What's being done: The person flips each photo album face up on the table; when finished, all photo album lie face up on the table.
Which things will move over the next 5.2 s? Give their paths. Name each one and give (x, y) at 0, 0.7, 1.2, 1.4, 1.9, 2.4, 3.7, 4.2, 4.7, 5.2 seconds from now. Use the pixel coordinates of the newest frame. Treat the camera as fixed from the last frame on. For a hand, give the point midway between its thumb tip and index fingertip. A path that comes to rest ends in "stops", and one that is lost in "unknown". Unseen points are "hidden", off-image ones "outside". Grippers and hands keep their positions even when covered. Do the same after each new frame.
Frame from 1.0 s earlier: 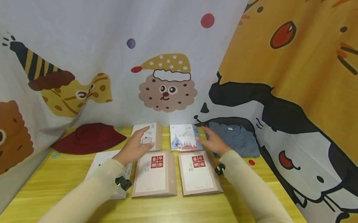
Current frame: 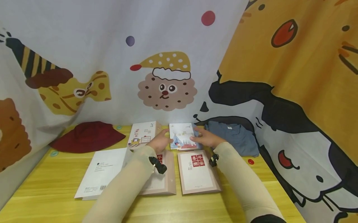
white photo album with blue sailboat picture: (184, 136) (184, 135) (183, 135) (183, 135) (184, 135) (183, 134) (183, 128) (184, 130) (187, 135) (186, 137)
left hand: (172, 134) (173, 135) (174, 136) (175, 135) (177, 136) (177, 134) (172, 122) (175, 131) stops
right hand: (193, 133) (192, 136) (192, 136) (192, 136) (191, 137) (192, 137) (183, 127) (192, 129) (196, 136) (195, 137)

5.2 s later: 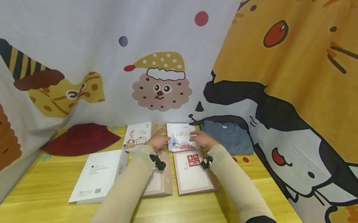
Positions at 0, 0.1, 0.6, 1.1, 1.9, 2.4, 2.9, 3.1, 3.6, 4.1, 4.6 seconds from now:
white photo album with colorful furniture picture: (139, 136) (139, 136) (139, 136) (139, 136) (138, 137) (139, 137) (138, 137) (138, 136) (141, 133) (142, 130) (148, 133)
left hand: (169, 133) (169, 134) (168, 133) (148, 124) (125, 136) (127, 139) (129, 138) (130, 136) (134, 131) (133, 121) (142, 128)
right hand: (190, 137) (190, 136) (187, 136) (172, 132) (147, 137) (148, 137) (148, 138) (147, 138) (149, 137) (142, 130) (152, 129)

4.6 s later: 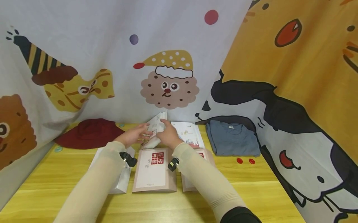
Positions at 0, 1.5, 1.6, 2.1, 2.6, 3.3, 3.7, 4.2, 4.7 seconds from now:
white photo album with colorful furniture picture: (154, 130) (147, 133) stops
white photo album with black lettering: (109, 170) (109, 170) (109, 170) (109, 170) (109, 170) (108, 168) (105, 165) (111, 163) (121, 166)
left hand: (149, 125) (122, 132) (117, 134) (100, 149) (91, 163) (93, 165) (91, 160) (99, 152) (111, 156)
right hand: (159, 126) (150, 132) (147, 135) (130, 156) (121, 167) (121, 169) (121, 169) (124, 167) (124, 156)

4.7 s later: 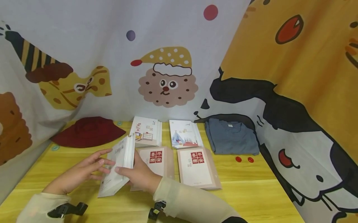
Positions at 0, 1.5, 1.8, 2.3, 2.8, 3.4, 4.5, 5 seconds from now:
white photo album with black lettering: (118, 165) (108, 168) stops
pink photo album with red characters: (153, 168) (153, 168) (153, 168) (153, 168) (154, 170) (153, 169) (154, 163) (161, 168)
left hand: (108, 155) (99, 153) (120, 154) (137, 160) (142, 163) (144, 162) (146, 152) (153, 151)
right hand: (121, 155) (130, 159) (148, 156) (166, 159) (165, 165) unknown

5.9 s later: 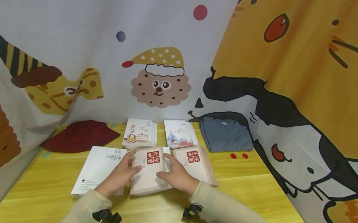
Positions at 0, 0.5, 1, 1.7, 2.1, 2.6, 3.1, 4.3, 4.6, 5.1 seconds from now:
pink photo album with red characters: (194, 167) (194, 167) (194, 167) (193, 167) (193, 167) (193, 167) (192, 165) (202, 163) (206, 166) (201, 168)
left hand: (139, 158) (139, 154) (170, 163) (182, 167) (185, 167) (184, 167) (183, 164) (194, 163) (195, 165) (188, 164)
right hand: (161, 164) (171, 156) (196, 156) (204, 161) (204, 161) (204, 161) (201, 163) (211, 151) (213, 154) (213, 166)

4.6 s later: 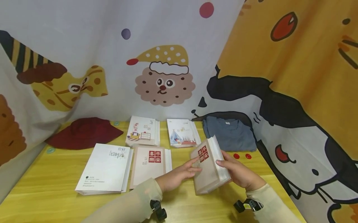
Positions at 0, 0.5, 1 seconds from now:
pink photo album with red characters: (209, 165) (204, 168) (201, 169)
left hand: (198, 164) (191, 163) (188, 163)
right hand: (216, 154) (216, 165) (209, 168)

